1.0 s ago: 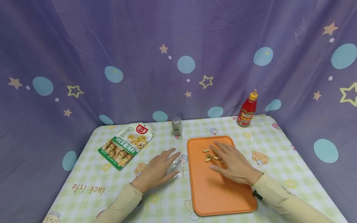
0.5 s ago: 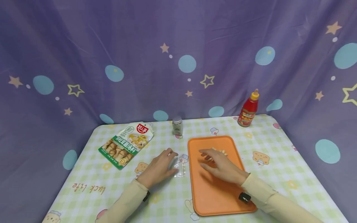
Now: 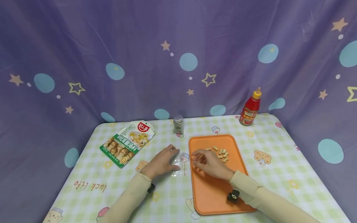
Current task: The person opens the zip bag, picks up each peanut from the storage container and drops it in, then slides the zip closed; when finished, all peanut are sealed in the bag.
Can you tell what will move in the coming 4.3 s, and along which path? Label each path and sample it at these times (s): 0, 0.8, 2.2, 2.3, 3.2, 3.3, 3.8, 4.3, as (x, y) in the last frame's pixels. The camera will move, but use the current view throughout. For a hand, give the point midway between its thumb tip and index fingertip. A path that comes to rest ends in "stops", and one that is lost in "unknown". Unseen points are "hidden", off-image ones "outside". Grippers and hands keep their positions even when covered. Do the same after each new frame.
clear zip bag: (179, 165) (179, 165) (178, 166) (178, 167) (179, 166) (179, 165) (179, 162) (179, 157)
left hand: (176, 159) (175, 160) (174, 154) (175, 155) (174, 157) (174, 157) (169, 155) (180, 154)
right hand: (188, 160) (180, 157) (176, 160) (176, 160) (176, 158) (176, 158) (180, 154) (180, 153)

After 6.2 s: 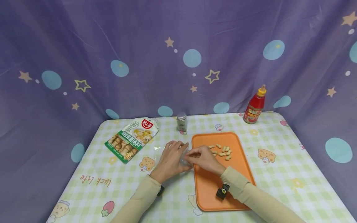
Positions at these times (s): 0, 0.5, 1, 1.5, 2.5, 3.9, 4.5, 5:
peanut in shell: (219, 146) (219, 146) (219, 146) (219, 145) (218, 145) (204, 144) (191, 148) hidden
right hand: (180, 158) (184, 153) (184, 151) (189, 149) (214, 142) (199, 146) (187, 150) (191, 147)

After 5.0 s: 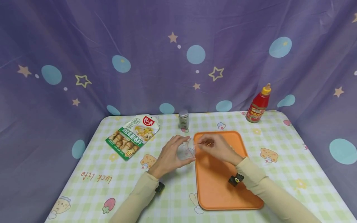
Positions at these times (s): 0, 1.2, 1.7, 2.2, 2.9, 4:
peanut in shell: hidden (215, 155) (214, 156) (212, 156) (203, 148) hidden
right hand: (193, 145) (209, 156) (209, 158) (208, 158) (199, 150) (190, 149)

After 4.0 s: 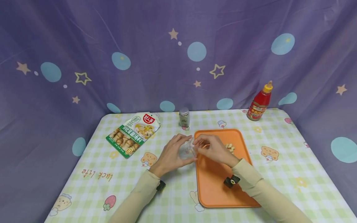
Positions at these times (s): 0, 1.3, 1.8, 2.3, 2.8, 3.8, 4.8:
peanut in shell: hidden (230, 155) (230, 155) (227, 158) (223, 155) (201, 144) hidden
right hand: (190, 147) (223, 149) (226, 155) (223, 158) (220, 156) (197, 145) (193, 146)

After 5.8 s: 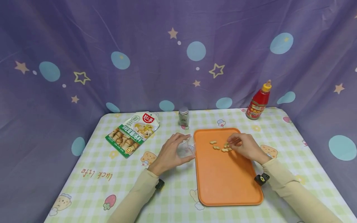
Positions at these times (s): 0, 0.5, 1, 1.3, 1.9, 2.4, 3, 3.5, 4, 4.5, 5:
peanut in shell: (230, 149) (231, 149) (231, 151) (230, 152) (217, 148) (204, 147) (193, 147) hidden hidden hidden hidden
right hand: (225, 144) (227, 149) (227, 152) (226, 153) (213, 149) (199, 148) (188, 149) (189, 149) (197, 147) (213, 146) (223, 143)

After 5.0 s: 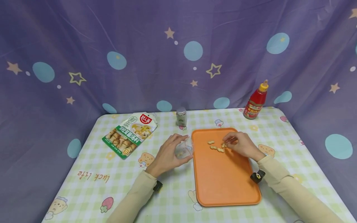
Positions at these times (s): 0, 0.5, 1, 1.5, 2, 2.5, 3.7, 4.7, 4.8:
peanut in shell: (226, 144) (227, 145) (226, 146) (221, 145) (209, 144) (192, 146) hidden hidden hidden
right hand: (221, 143) (223, 145) (222, 148) (217, 146) (204, 145) (188, 148) (205, 146) (217, 147) (217, 147)

